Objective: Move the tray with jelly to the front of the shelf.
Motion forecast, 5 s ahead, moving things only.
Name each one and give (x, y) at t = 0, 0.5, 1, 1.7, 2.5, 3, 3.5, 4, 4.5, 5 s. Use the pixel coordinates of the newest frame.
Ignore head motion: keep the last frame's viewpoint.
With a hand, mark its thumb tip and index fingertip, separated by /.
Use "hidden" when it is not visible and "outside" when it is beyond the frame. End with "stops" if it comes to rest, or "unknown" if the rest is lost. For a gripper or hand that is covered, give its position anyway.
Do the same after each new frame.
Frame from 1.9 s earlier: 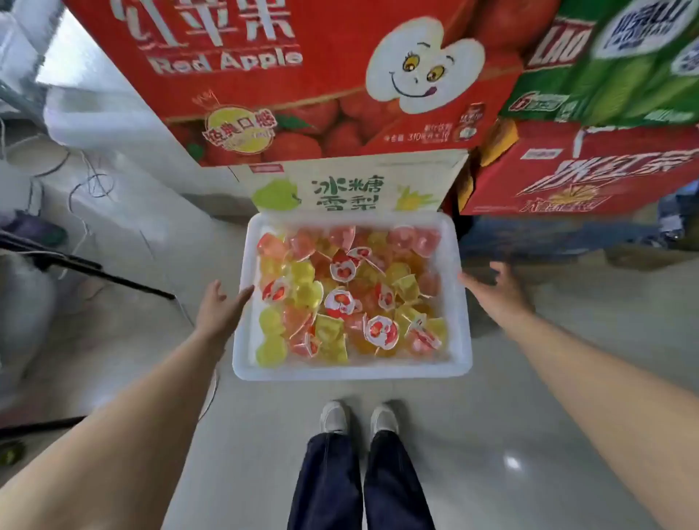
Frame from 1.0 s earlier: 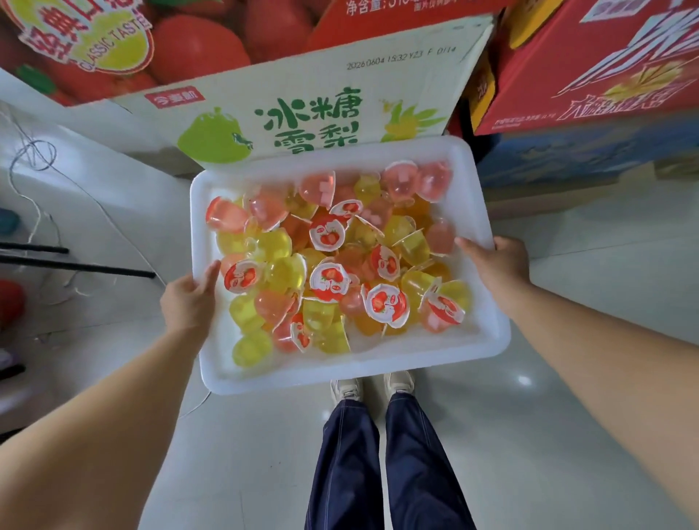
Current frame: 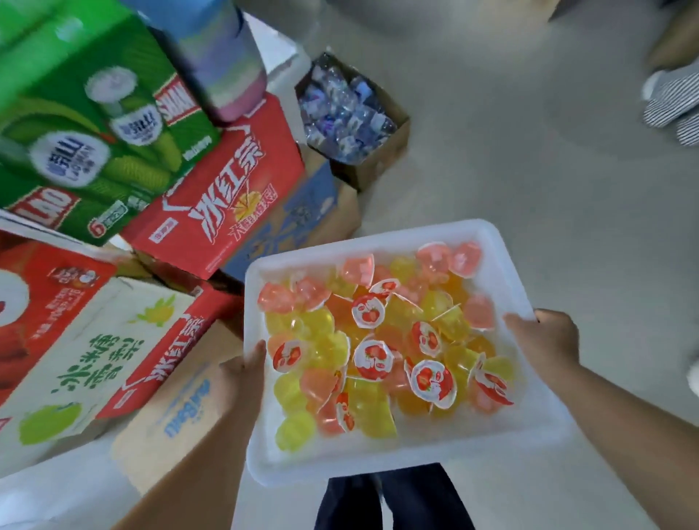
white plastic tray of jelly cups: (393, 350) (504, 222) (582, 72) outside outside outside outside outside outside outside
pink jelly cup: (358, 270) (489, 151) (569, 29) outside outside outside outside outside outside outside
pink jelly cup: (433, 382) (536, 260) (608, 105) outside outside outside outside outside outside outside
pink jelly cup: (287, 354) (412, 184) (504, 32) outside outside outside outside outside outside outside
pink jelly cup: (490, 390) (593, 287) (658, 131) outside outside outside outside outside outside outside
pink jelly cup: (275, 297) (407, 145) (498, 12) outside outside outside outside outside outside outside
pink jelly cup: (310, 292) (440, 149) (528, 18) outside outside outside outside outside outside outside
left hand: (258, 341)/(260, 374) (376, 181)/(371, 208) (461, 48)/(452, 72) outside outside outside outside outside outside outside
right hand: (512, 318)/(532, 338) (636, 237)/(660, 254) outside outside outside outside outside outside outside outside

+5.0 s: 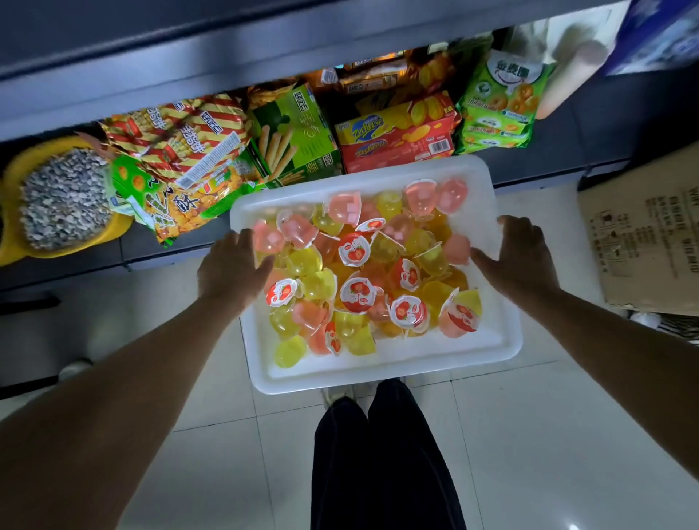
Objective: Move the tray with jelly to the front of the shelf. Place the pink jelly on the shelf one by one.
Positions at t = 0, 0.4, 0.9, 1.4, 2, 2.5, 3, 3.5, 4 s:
pink jelly cup: (345, 208) (345, 208) (345, 208) (346, 216) (314, 246) hidden hidden hidden hidden
pink jelly cup: (407, 313) (407, 313) (407, 313) (423, 294) (426, 254) hidden hidden hidden hidden
left hand: (270, 252)/(247, 233) (353, 231)/(338, 202) (348, 223)/(337, 195) (353, 227)/(339, 200) (317, 252)/(319, 246) unknown
right hand: (468, 247)/(501, 223) (390, 336)/(409, 286) (393, 324)/(399, 280) (409, 312)/(416, 276) (424, 253)/(441, 214) unknown

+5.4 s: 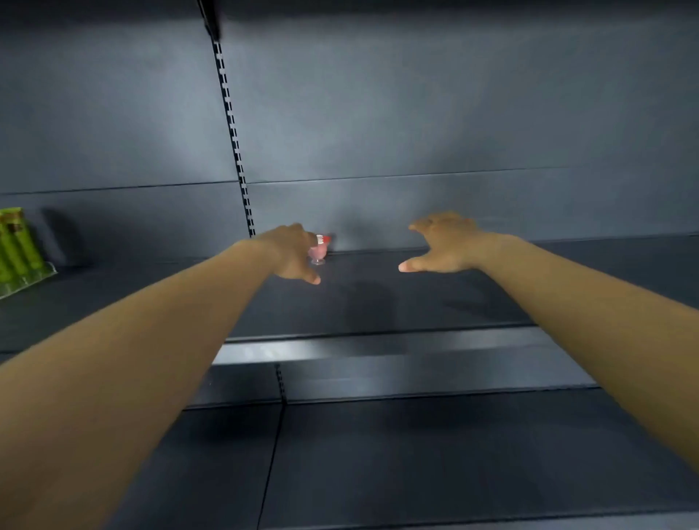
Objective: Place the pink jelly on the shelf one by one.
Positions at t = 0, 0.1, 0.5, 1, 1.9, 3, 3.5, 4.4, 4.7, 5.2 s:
pink jelly cup: outside outside outside outside outside outside outside (431, 337) (361, 281) (350, 242)
pink jelly cup: outside outside outside outside outside outside outside (533, 343) (439, 282) (384, 239)
left hand: (320, 281)/(315, 254) (346, 307)/(340, 264) outside/(498, 466) outside outside outside outside (443, 346)/(425, 316) (373, 285)/(362, 271) (356, 248)/(349, 244)
right hand: (398, 266)/(410, 226) (429, 295)/(439, 246) outside/(607, 452) outside outside outside outside (494, 354)/(518, 309) (422, 291)/(436, 262) (377, 249)/(385, 234)

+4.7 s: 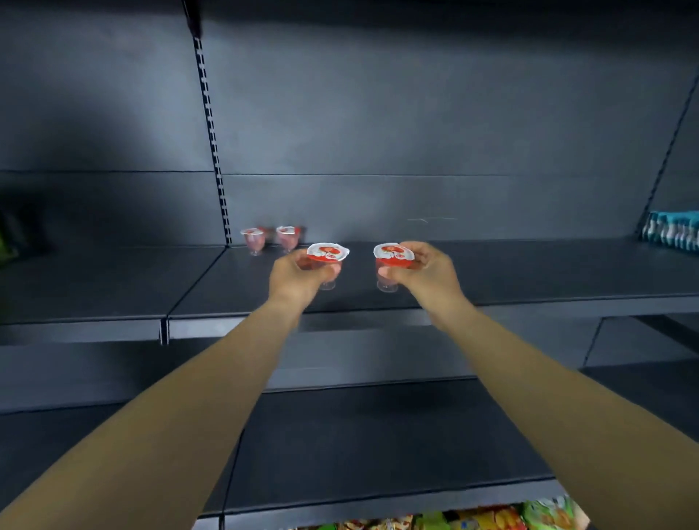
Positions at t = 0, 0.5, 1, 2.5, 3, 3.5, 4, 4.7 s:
pink jelly cup: (327, 262) (320, 235) (321, 236) hidden hidden hidden hidden hidden
pink jelly cup: (392, 263) (350, 230) (347, 233) hidden hidden hidden hidden hidden
left hand: (338, 268)/(328, 256) (326, 241)/(319, 238) (326, 241)/(322, 240) outside/(487, 517) outside outside outside outside
right hand: (379, 272)/(392, 248) (345, 242)/(353, 230) (341, 243)/(349, 230) outside/(594, 516) outside outside outside outside

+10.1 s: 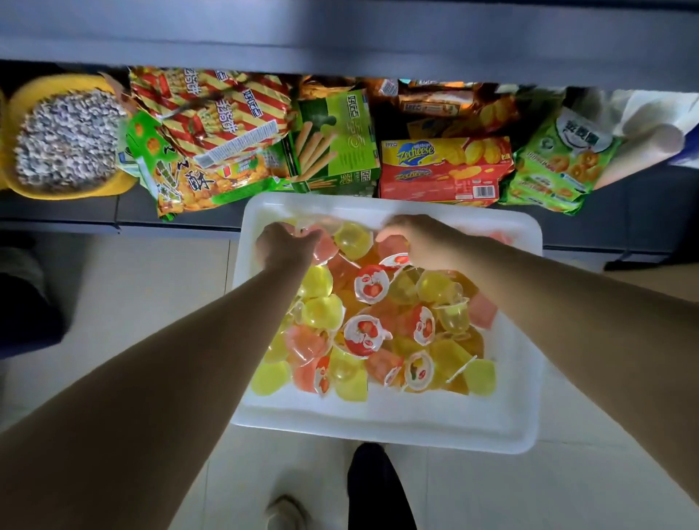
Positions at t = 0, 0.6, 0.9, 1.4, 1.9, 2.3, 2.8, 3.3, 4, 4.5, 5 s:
pink jelly cup: (320, 246) (318, 244) (317, 243) (317, 243) (315, 240) (337, 268) hidden hidden hidden hidden hidden
pink jelly cup: (393, 250) (394, 259) (397, 261) (419, 278) (433, 268) (506, 294) hidden hidden hidden hidden hidden
left hand: (321, 226)/(295, 231) (324, 231)/(306, 216) (322, 244)/(312, 218) (314, 253)/(311, 225) (319, 250)/(303, 217) (335, 265)/(345, 270) unknown
right hand: (417, 248)/(378, 237) (384, 265)/(369, 248) (391, 265)/(370, 256) (431, 264)/(405, 255) (429, 284)/(426, 239) (463, 321)/(495, 253) unknown

